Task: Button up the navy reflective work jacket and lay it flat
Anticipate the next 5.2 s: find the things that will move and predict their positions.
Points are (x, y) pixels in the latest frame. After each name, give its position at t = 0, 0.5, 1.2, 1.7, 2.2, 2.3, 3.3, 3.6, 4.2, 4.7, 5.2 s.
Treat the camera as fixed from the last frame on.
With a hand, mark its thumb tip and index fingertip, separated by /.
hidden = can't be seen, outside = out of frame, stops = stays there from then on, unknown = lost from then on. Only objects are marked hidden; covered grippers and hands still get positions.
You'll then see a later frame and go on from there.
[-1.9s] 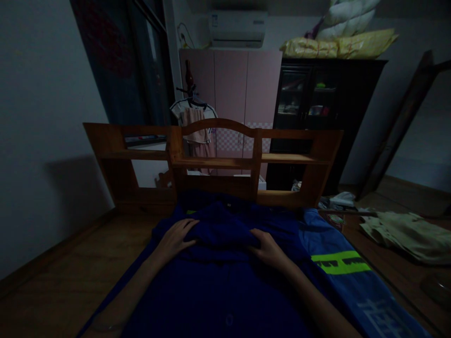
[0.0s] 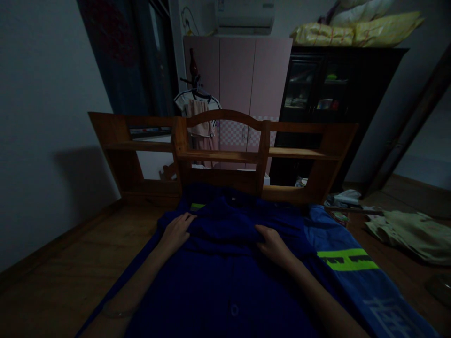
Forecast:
left hand: (184, 232)/(199, 217) (185, 232)/(199, 218) (186, 232)/(199, 219) (186, 233)/(199, 219) (158, 219)/(163, 208) (155, 219)/(160, 211) (188, 214)/(194, 203) (190, 210)/(197, 206) (208, 211)/(210, 202) (215, 223)/(209, 208) (215, 224)/(211, 212)
right hand: (260, 240)/(255, 238) (259, 241)/(254, 239) (259, 241)/(255, 239) (258, 241)/(255, 239) (268, 231)/(255, 221) (270, 224)/(257, 213) (294, 252)/(277, 243) (303, 247)/(283, 239) (305, 252)/(281, 236) (252, 233)/(246, 224) (252, 234)/(246, 225)

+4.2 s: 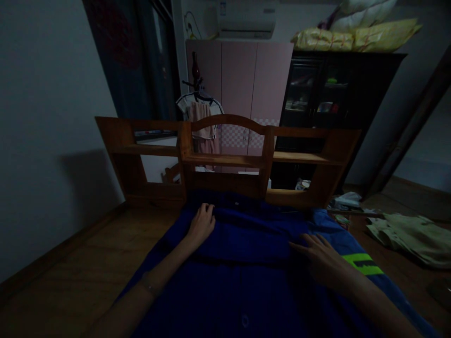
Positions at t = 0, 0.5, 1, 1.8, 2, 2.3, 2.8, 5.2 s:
navy reflective work jacket: (237, 277) (235, 273) (234, 277) (235, 279) (235, 279) (236, 280) (235, 279) (238, 286)
left hand: (213, 215)/(214, 206) (220, 228)/(213, 213) (220, 228)/(215, 216) (220, 228)/(215, 217) (220, 228)/(215, 217) (219, 228)/(215, 217) (214, 226)/(209, 215) unknown
right hand: (311, 258)/(287, 241) (257, 238)/(251, 229) stops

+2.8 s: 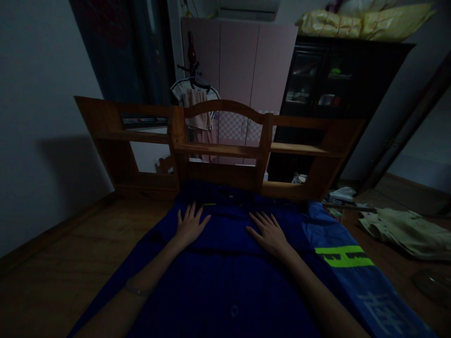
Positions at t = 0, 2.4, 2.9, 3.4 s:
navy reflective work jacket: (228, 269) (231, 276) (231, 276) (239, 252)

